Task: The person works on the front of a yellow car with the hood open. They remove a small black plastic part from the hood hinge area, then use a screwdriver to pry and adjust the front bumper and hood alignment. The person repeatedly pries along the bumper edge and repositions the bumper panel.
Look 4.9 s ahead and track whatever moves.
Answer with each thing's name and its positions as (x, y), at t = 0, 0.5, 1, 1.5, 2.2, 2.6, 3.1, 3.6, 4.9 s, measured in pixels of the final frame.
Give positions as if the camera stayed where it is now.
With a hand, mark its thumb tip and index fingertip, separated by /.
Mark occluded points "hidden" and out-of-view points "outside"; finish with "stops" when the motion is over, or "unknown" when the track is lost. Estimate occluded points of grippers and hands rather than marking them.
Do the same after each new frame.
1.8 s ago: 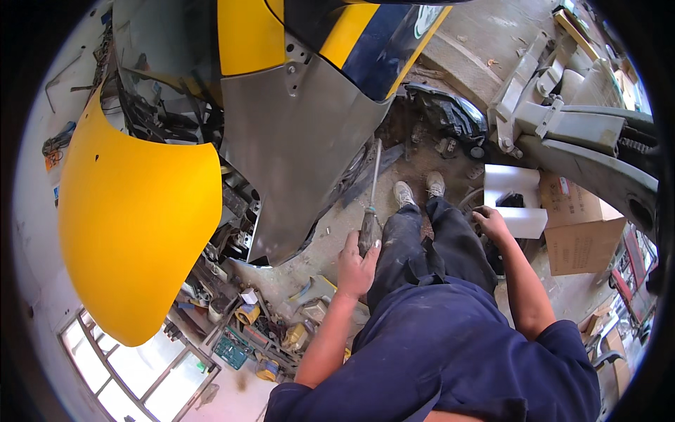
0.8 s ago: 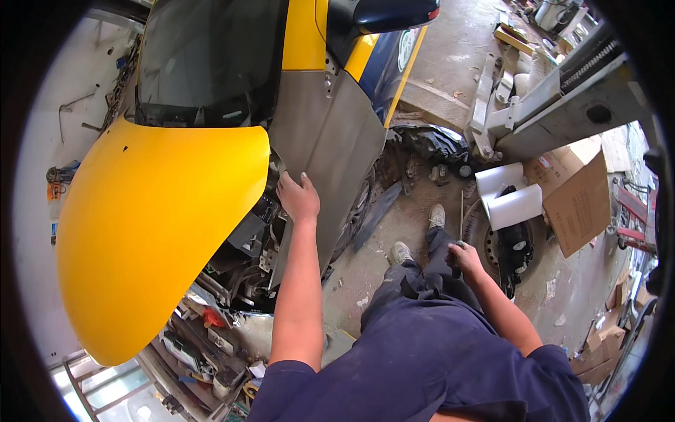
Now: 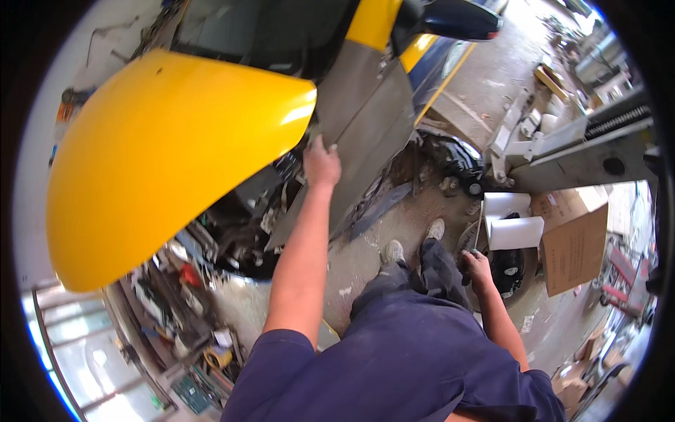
long screwdriver with dark handle: (477, 243) (487, 253) (480, 247) (464, 264) (459, 259) (443, 264) (445, 268) (444, 263) (436, 267)
left hand: (333, 147)/(323, 139) (291, 240)/(269, 236) (289, 240)/(274, 238) (296, 207)/(273, 201) (296, 208)/(275, 208) (296, 207)/(275, 207) (301, 206)/(279, 207) (307, 201)/(286, 203) (253, 182)/(253, 179)
right hand: (463, 251)/(463, 258) (472, 262)/(474, 268) (467, 262)/(469, 268) (458, 273)/(460, 278) (454, 265)/(458, 271) (440, 265)/(445, 271) (445, 274)/(452, 277) (442, 272)/(449, 275) (430, 280)/(434, 285)

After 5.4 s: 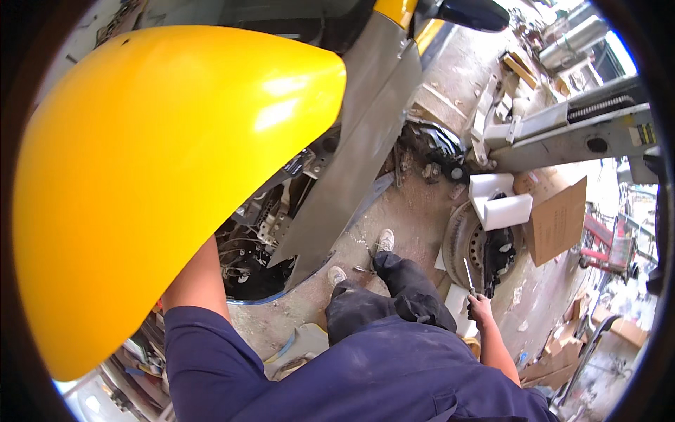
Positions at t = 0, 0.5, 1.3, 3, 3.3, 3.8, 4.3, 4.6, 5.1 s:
long screwdriver with dark handle: (471, 286) (458, 282) (425, 288) (382, 233) stops
black smartphone: (296, 162) (296, 162) (296, 162) hidden hidden hidden (276, 99) (280, 114) (405, 190)
left hand: (208, 150)/(202, 153) (201, 150)/(195, 153) (253, 261)/(260, 271) (258, 285)/(256, 274) (261, 281)/(263, 270) (267, 273)/(272, 265) (271, 269)/(277, 263) (271, 272)/(278, 266) (268, 275)/(267, 263)
right hand: (467, 295)/(469, 301) (456, 295)/(457, 302) (425, 298)/(429, 301) (390, 202)/(387, 197) (363, 209)/(361, 203) (312, 167)/(326, 127) (269, 119)/(282, 71) (286, 122)/(292, 98) (392, 207)/(410, 182)

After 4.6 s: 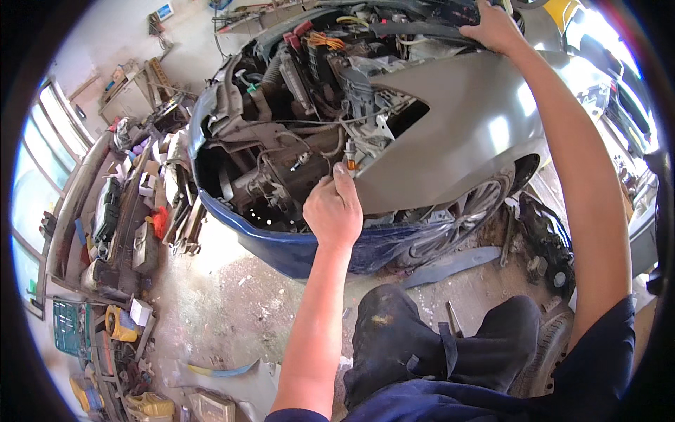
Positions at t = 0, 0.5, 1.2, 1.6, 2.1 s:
black smartphone: (464, 27) (561, 184) (448, 270) (439, 272) (439, 275)
left hand: (340, 165)/(344, 192) (330, 164)/(331, 180) (304, 159)/(293, 174) (279, 162)/(260, 155) (283, 164)/(262, 157)
right hand: (472, 25)/(482, 12) (543, 200)/(560, 191) (441, 281)/(462, 272) (435, 283)/(454, 271) (441, 287)/(460, 283)

